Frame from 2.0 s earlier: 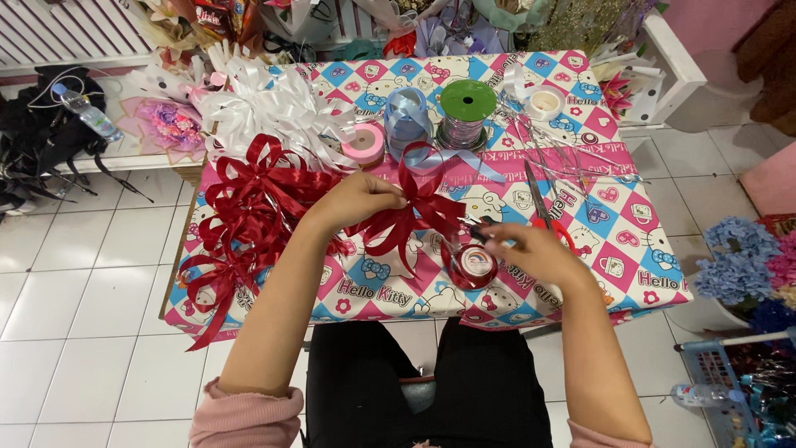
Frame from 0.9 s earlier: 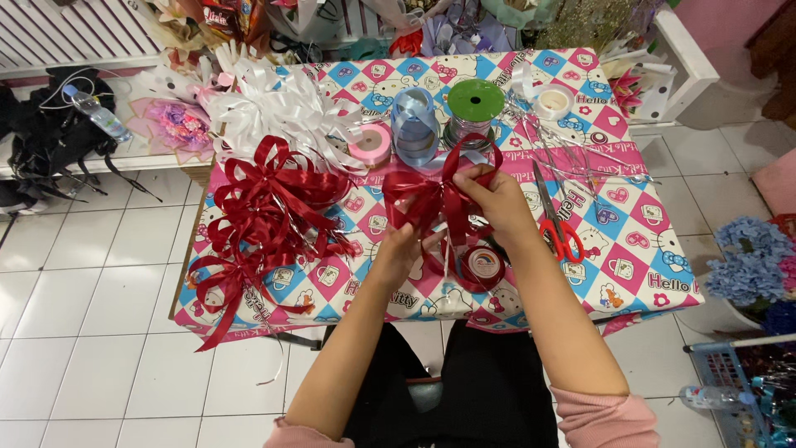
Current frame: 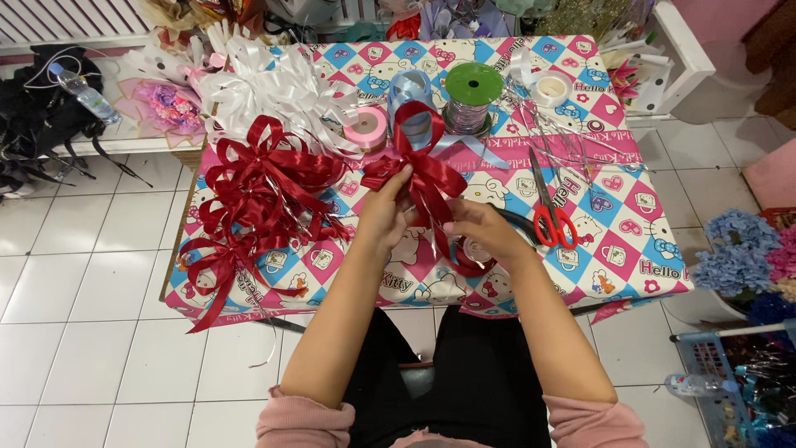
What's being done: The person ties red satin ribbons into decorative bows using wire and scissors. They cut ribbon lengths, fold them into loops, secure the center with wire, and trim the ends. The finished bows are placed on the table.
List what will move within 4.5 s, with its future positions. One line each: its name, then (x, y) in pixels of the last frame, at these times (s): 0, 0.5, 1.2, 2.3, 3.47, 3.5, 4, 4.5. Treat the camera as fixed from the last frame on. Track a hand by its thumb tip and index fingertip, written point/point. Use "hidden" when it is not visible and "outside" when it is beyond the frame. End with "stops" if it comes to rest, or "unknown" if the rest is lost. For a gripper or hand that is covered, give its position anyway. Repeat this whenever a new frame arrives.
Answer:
red satin ribbon bow: (413, 162) (391, 142) (399, 205) (397, 207) stops
red-handled scissors: (547, 209) (547, 209) (547, 209) (544, 209) (516, 228) (515, 227) (520, 226) (527, 231)
left hand: (413, 166)/(410, 169) (384, 147)/(389, 154) (368, 180)/(381, 194) (445, 234)/(445, 215) (433, 245)/(440, 216) (433, 244)/(440, 216) (433, 244)/(440, 214) (434, 248)/(438, 209)
right hand: (439, 226)/(434, 214) (443, 236)/(433, 228) (453, 221)/(456, 201) (545, 232)/(564, 232) (528, 249)/(538, 237) (528, 249)/(538, 237) (532, 247)/(552, 226) (534, 252)/(561, 229)

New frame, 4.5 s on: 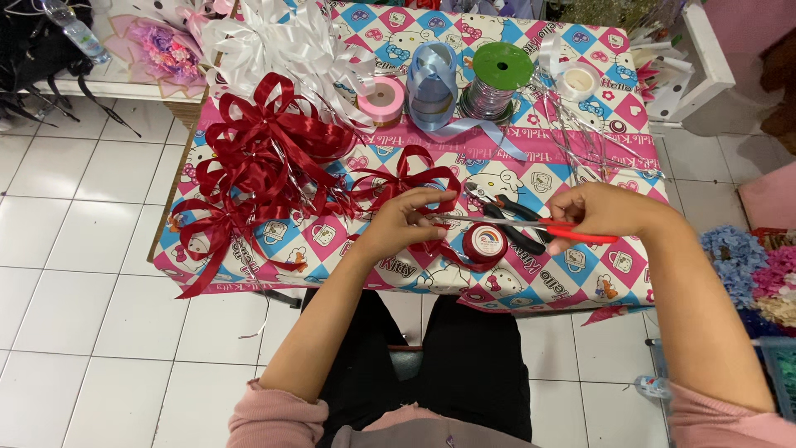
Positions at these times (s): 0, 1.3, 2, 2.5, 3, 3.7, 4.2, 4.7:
red satin ribbon bow: (403, 184) (401, 182) (295, 36) (288, 90) stops
red-handled scissors: (542, 228) (573, 229) stops
red ribbon spool: (485, 243) (485, 243) (475, 239) (469, 236) (477, 232) (481, 229) (481, 228) (475, 223)
length of red satin ribbon: hidden (429, 246) (374, 232) (426, 210) (429, 224) (431, 229) (436, 236) (435, 236)
left hand: (444, 235)/(453, 195) (394, 233)/(382, 221) (391, 231)/(381, 210) (408, 234)/(399, 214) (417, 240)/(420, 218) (419, 237)/(419, 226) stops
right hand: (546, 250)/(576, 229) (423, 191)/(433, 180) (322, 64)/(324, 44) (451, 230)/(459, 218) (469, 236)/(456, 237) (473, 248)/(496, 225) (482, 255)/(497, 224) (485, 250)/(497, 225)

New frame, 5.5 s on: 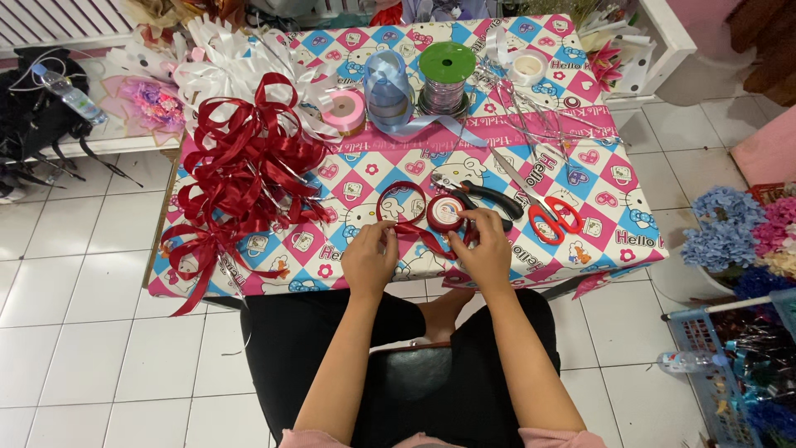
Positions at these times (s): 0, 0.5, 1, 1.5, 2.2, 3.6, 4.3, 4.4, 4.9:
red ribbon spool: (445, 213) (445, 212) (445, 214) (442, 208) (439, 199) (355, 163) stops
length of red satin ribbon: (405, 228) (407, 226) (415, 237) (414, 242) (426, 176) (414, 158) (440, 153) (426, 172) (494, 150)
left hand: (392, 230)/(393, 226) (393, 231)/(395, 228) (402, 237)/(397, 238) (403, 234)/(398, 242) (442, 202)/(435, 163) (389, 153)/(386, 161) (409, 181)/(374, 124) (435, 195)/(412, 134) (406, 189)/(413, 180)
right hand: (451, 233)/(459, 216) (448, 234)/(456, 218) (444, 233)/(448, 221) (444, 228)/(448, 212) (448, 169)/(429, 145) (445, 158)/(442, 175) (474, 147)/(474, 151) (429, 170)/(430, 177) (596, 135)/(577, 126)

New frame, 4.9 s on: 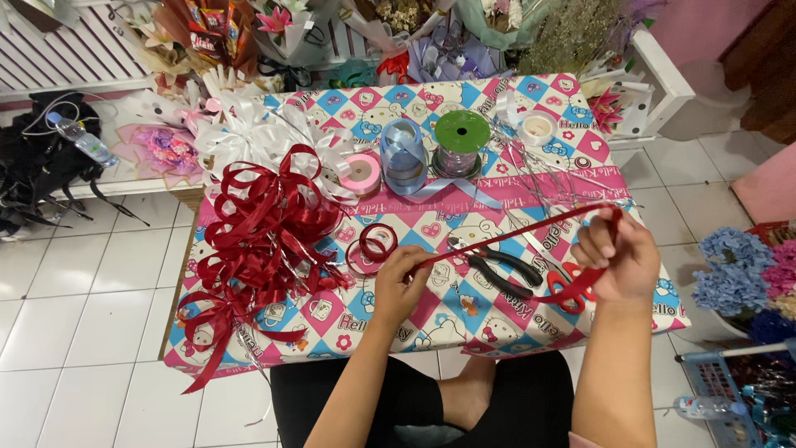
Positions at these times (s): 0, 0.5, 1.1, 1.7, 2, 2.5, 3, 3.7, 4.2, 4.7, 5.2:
length of red satin ribbon: (516, 233) (529, 238) (478, 233) (498, 214) (480, 199) (442, 245) (438, 232) (419, 230) (413, 231) (417, 229) (428, 228)
left hand: (427, 265)/(434, 256) (401, 256)/(411, 242) (431, 254)/(440, 242) (402, 256)/(404, 253) (411, 258)/(417, 257) (426, 273)/(434, 260) (439, 242)/(440, 236) (422, 231)/(418, 228) (419, 237)/(413, 227) (426, 235)/(419, 219) (438, 242)/(433, 229)
right hand: (619, 225)/(600, 216) (661, 238)/(650, 237) (476, 259)/(476, 252) (595, 179)/(591, 182) (542, 197)/(537, 199) (449, 251)/(453, 246) (447, 245)/(458, 232) (475, 242)/(477, 222) (490, 234)/(493, 214) (435, 236)/(439, 230) (440, 236)/(443, 230)

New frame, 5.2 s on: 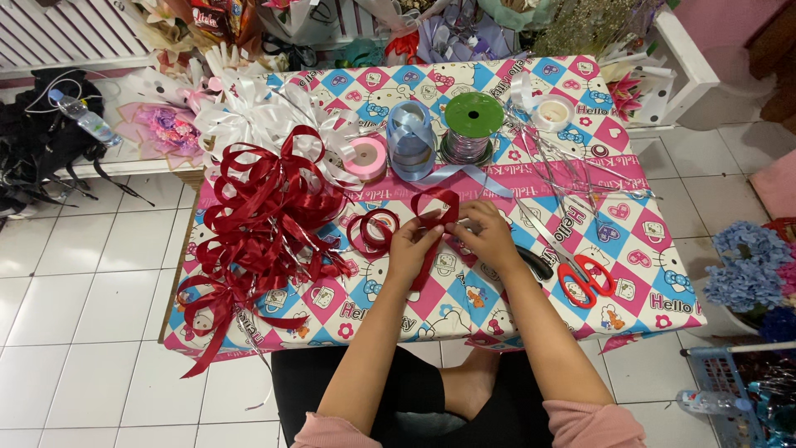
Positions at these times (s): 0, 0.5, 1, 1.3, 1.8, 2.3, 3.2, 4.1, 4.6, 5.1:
length of red satin ribbon: (435, 215) (415, 217) (415, 220) (405, 220) (403, 220) (400, 223) (418, 223) (409, 224) (402, 219) (399, 213)
left hand: (445, 230)/(440, 217) (427, 221)/(425, 224) (431, 226)/(424, 212) (419, 225)/(406, 207) (421, 223)/(405, 204) (414, 226)/(401, 211) (441, 231)/(422, 202) (429, 229)/(424, 225) (416, 221)/(411, 219) (419, 213)/(410, 209)
right hand: (447, 224)/(451, 219) (501, 220)/(502, 201) (509, 222)/(502, 205) (507, 221)/(498, 205) (506, 222)/(501, 205) (510, 221)/(499, 208) (442, 226)/(442, 218) (448, 230)/(447, 222) (511, 211)/(515, 197) (421, 274)/(430, 272)

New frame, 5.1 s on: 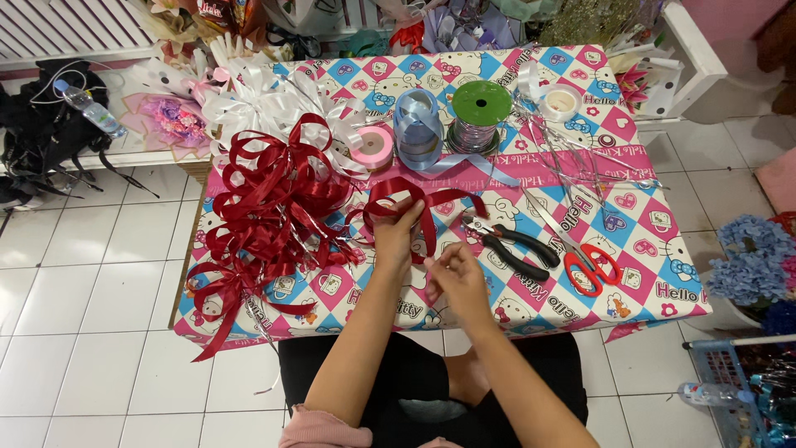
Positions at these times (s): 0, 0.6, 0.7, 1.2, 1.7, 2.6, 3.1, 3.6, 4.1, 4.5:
length of red satin ribbon: (405, 202) (392, 187) (385, 187) (360, 188) (410, 194) (438, 222) (437, 221) (437, 223) (436, 223) (430, 229)
left hand: (426, 201)/(417, 198) (388, 180)/(381, 180) (375, 181)/(371, 182) (347, 178)/(340, 183) (416, 181)/(408, 186) (446, 219)/(443, 213) (435, 214)/(440, 216) (447, 227)/(442, 215) (447, 226)/(442, 219) (432, 241)/(431, 235)
right hand: (428, 261)/(437, 260) (477, 210)/(481, 203) (484, 209)/(485, 205) (498, 232)/(509, 223) (449, 280)/(453, 294) (451, 226)/(449, 187) (453, 222)/(456, 215) (454, 226)/(459, 221) (451, 227)/(454, 219) (490, 188)/(484, 167)

